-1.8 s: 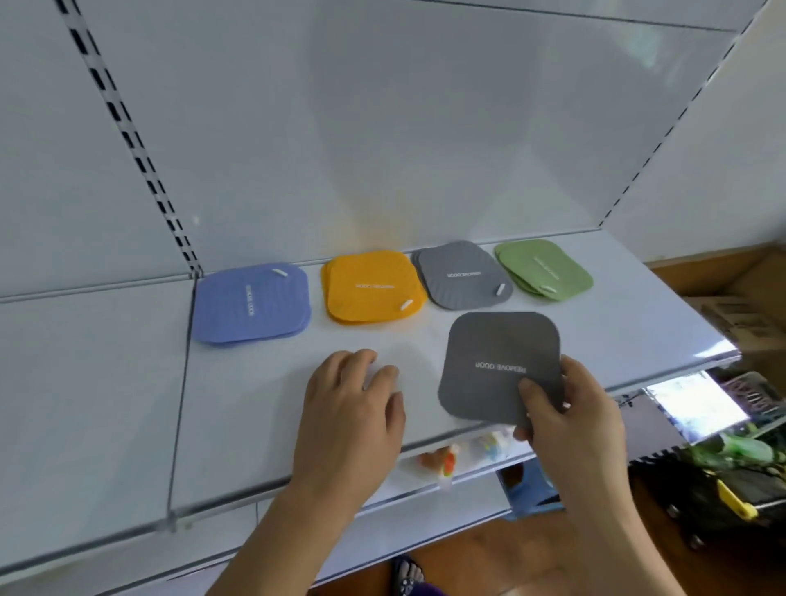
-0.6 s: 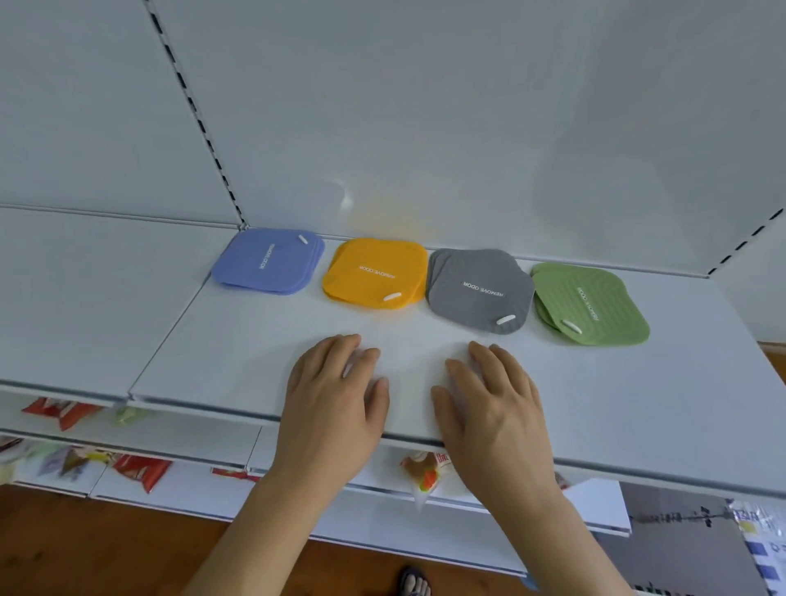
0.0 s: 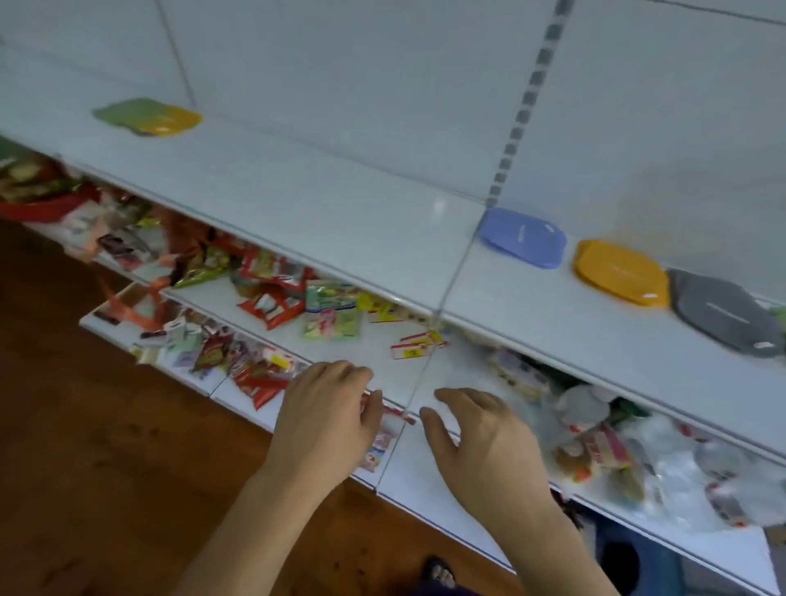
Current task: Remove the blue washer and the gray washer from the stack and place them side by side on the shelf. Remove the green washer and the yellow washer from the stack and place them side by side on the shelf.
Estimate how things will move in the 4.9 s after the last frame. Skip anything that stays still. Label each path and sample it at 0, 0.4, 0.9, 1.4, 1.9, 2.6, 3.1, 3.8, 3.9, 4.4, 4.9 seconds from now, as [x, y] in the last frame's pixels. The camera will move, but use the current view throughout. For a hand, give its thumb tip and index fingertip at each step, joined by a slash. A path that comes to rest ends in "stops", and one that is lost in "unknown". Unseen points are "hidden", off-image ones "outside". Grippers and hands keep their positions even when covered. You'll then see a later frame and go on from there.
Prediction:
green square silicone pad: [128, 112] [128, 112] [128, 112] [128, 112] [128, 112] [158, 123] [136, 109] [123, 103] [122, 97] [148, 129] [215, 227]
yellow square silicone pad: [169, 122] [169, 122] [169, 122] [169, 122] [169, 122] [169, 122] [172, 115] [153, 96] [138, 91] [105, 122] [125, 263]
left hand: [379, 396]/[373, 379] [201, 358]/[199, 349] [59, 252]/[66, 251] [21, 154]/[38, 159] [92, 112]/[104, 115] [139, 121]/[131, 110] [123, 103]/[123, 83] [102, 98]/[112, 89] [99, 92]/[111, 81] [123, 122]/[130, 108] [186, 213]/[192, 203]
right hand: [430, 418]/[441, 408] [255, 357]/[269, 351] [108, 239]/[128, 242] [84, 169]/[113, 178] [144, 135]/[162, 146] [175, 146]/[187, 150] [172, 144]/[195, 143] [169, 120]/[169, 123] [157, 114]/[157, 111] [126, 151]/[123, 142] [152, 307]/[155, 296]

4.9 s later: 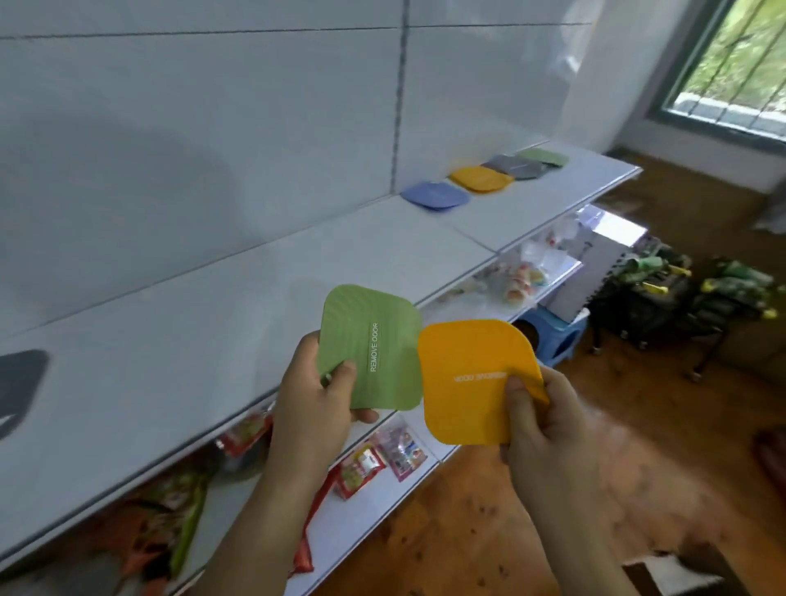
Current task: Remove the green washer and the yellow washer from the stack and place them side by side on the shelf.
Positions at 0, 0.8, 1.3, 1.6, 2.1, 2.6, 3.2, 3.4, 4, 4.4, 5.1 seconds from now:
green square silicone pad: [371, 348] [544, 224] [542, 184] [511, 170] [471, 166] [483, 158] [545, 139] [553, 135] [544, 152] [555, 144] hidden
yellow square silicone pad: [480, 381] [622, 241] [597, 191] [557, 174] [479, 166] [484, 172] stops
left hand: [346, 364]/[353, 344] [517, 238]/[530, 222] [523, 199]/[525, 185] [491, 189]/[493, 176] [454, 189]/[452, 177] [466, 179]/[468, 168] [529, 155]/[532, 144] [538, 150]/[539, 142] [537, 171]/[531, 173] [564, 180]/[555, 180] [548, 313]/[531, 318]
right hand: [514, 380]/[506, 374] [645, 253]/[638, 248] [611, 193]/[607, 191] [569, 174]/[567, 175] [496, 166]/[492, 168] [506, 183]/[505, 176] [572, 185]/[568, 187] [582, 180]/[577, 182] [584, 180]/[580, 182] [582, 183]/[575, 183] [551, 290]/[538, 293]

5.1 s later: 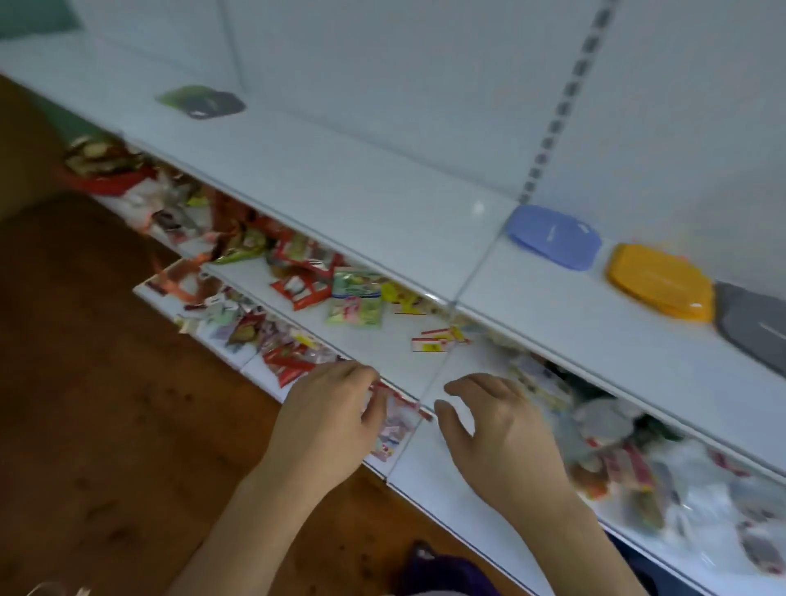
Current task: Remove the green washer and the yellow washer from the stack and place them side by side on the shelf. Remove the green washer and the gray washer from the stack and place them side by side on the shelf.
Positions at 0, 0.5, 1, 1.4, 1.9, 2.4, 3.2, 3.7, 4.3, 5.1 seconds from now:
green square silicone pad: [182, 96] [182, 96] [182, 96] [182, 96] [182, 96] [182, 96] [196, 92] [194, 91] [200, 93] [213, 110]
gray square silicone pad: [211, 104] [211, 104] [211, 104] [211, 104] [211, 104] [218, 104] [222, 108] [220, 106] [193, 79] [165, 107]
left hand: [384, 393]/[380, 380] [189, 288]/[190, 281] [105, 212]/[113, 220] [88, 140]/[95, 149] [160, 95]/[165, 100] [199, 101]/[189, 98] [195, 99]/[190, 88] [194, 97]/[190, 84] [195, 95]/[199, 85] [216, 108]/[228, 96]
right hand: [444, 408]/[449, 403] [228, 295]/[245, 296] [138, 206]/[159, 211] [126, 142]/[147, 151] [200, 113]/[215, 126] [217, 119]/[237, 126] [221, 120]/[270, 108] [227, 122]/[260, 113] [215, 100]/[218, 105] [209, 164]/[200, 138]

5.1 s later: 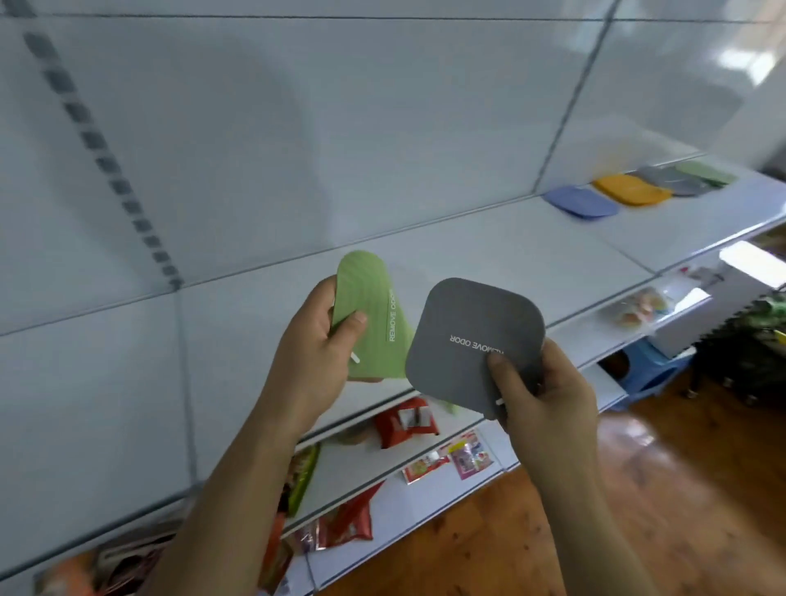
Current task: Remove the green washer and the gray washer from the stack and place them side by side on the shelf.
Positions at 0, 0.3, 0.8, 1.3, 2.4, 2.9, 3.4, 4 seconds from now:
green square silicone pad: [372, 320] [578, 325] [664, 271] [683, 227] [647, 177] [693, 158] [689, 174] [681, 174]
gray square silicone pad: [475, 345] [693, 365] [783, 303] outside [671, 176] stops
left hand: [357, 317]/[365, 289] [555, 321]/[568, 296] [643, 267]/[653, 250] [668, 223]/[674, 208] [637, 182]/[642, 170] [691, 160]/[683, 150] [685, 182]/[677, 156] [718, 212]/[703, 212]
right hand: [499, 360]/[508, 339] [706, 381]/[705, 366] outside outside [661, 186]/[671, 162] [726, 205]/[724, 208] [747, 203]/[741, 209] [737, 211]/[726, 209]

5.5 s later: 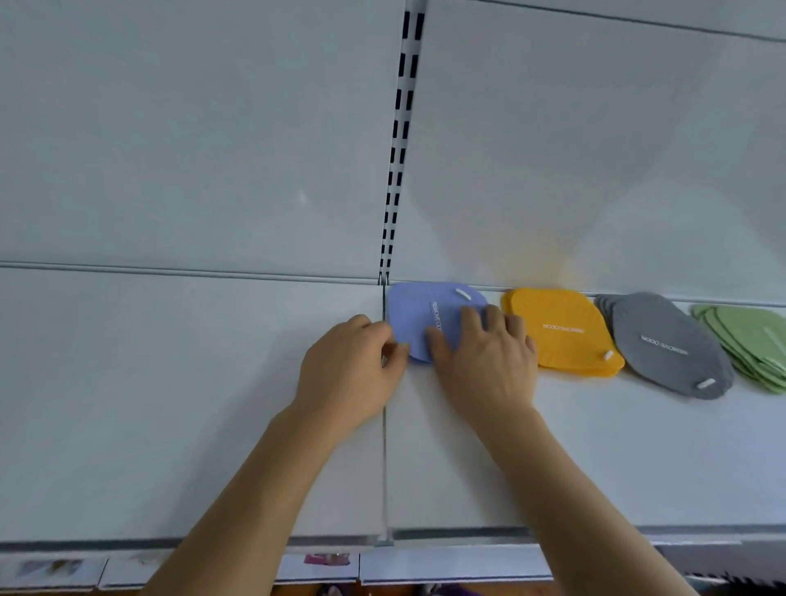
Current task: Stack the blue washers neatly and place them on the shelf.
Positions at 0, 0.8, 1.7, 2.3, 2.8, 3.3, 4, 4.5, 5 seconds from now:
blue square silicone pad: [435, 317] [444, 330] [342, 339] [342, 336] [329, 295] [318, 273] [293, 281] [334, 262] [413, 265]
blue square silicone pad: hidden hidden [438, 322] [453, 313] [382, 340] [354, 328] [333, 336] [367, 323] [405, 277]
blue square silicone pad: hidden hidden hidden hidden [470, 308] [470, 308] [444, 325] [494, 254] [459, 318]
left hand: [401, 345]/[381, 359] [428, 283]/[416, 313] [318, 334]/[331, 306] [311, 325]/[319, 296] [336, 308]/[361, 299] [318, 295]/[331, 284] [292, 310]/[304, 287] [325, 285]/[351, 273] [382, 278]/[423, 272]
right hand: [435, 332]/[467, 328] [495, 313]/[501, 283] [432, 347]/[424, 291] [475, 284]/[469, 275] [414, 318]/[406, 314] [447, 300]/[456, 278] [442, 292]/[439, 292] [521, 244]/[523, 241] [477, 299]/[484, 307]

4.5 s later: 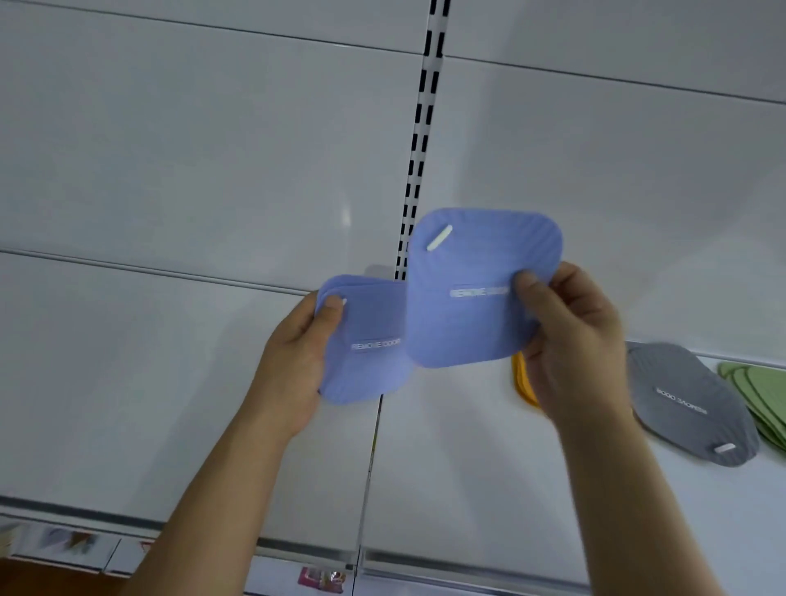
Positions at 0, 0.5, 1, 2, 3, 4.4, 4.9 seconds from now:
blue square silicone pad: [344, 283] [416, 293] [442, 305] [447, 310] [450, 299] hidden hidden
blue square silicone pad: [367, 343] [406, 303] [429, 311] [436, 313] [437, 303] hidden hidden
blue square silicone pad: [480, 289] [448, 347] [455, 349] [459, 351] [464, 346] [441, 345] [442, 343]
left hand: [333, 303]/[357, 294] [383, 302]/[424, 300] [387, 299]/[425, 307] [420, 361]/[422, 333] [413, 357]/[412, 340] [395, 348]/[395, 335] [423, 384]/[398, 355]
right hand: [517, 282]/[518, 279] [476, 332]/[483, 340] [472, 350]/[476, 353] [468, 367]/[492, 349] [486, 371]/[491, 356] [485, 367]/[485, 343] [473, 374]/[475, 365]

